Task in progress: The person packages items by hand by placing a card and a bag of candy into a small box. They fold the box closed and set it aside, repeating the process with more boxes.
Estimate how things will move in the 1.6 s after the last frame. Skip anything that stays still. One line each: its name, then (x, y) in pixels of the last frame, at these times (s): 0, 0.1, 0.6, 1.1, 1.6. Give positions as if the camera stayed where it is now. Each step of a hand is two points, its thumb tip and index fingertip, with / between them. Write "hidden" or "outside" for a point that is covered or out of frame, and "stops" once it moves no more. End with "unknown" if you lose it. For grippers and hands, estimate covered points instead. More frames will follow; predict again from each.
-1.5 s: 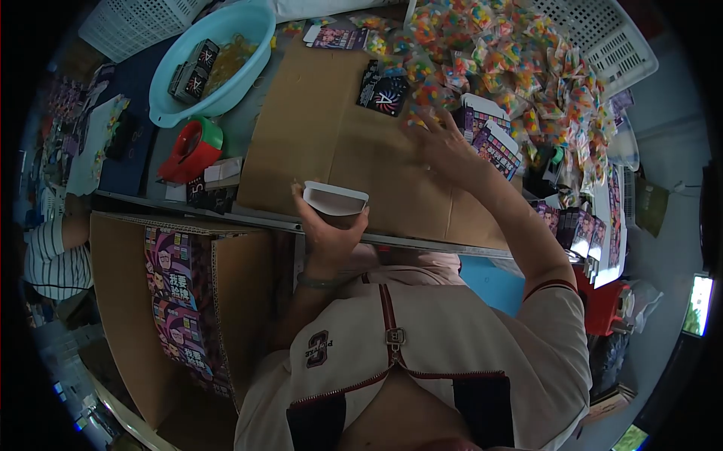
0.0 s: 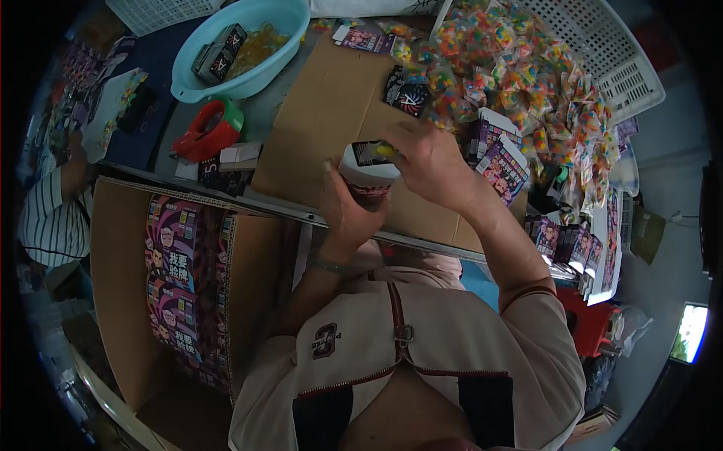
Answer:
black printed card: (367, 153) (365, 167) (368, 171) hidden hidden
small bag of colorful candy: (386, 150) (373, 166) hidden hidden hidden
left hand: (387, 190)/(333, 157) (386, 192)/(333, 158) (385, 194)/(328, 162) (363, 197)/(342, 178) (342, 195)/(339, 185)
right hand: (400, 155)/(385, 139) (393, 161)/(377, 148) (396, 174)/(389, 153) (391, 198)/(391, 180) (388, 197)/(386, 179)

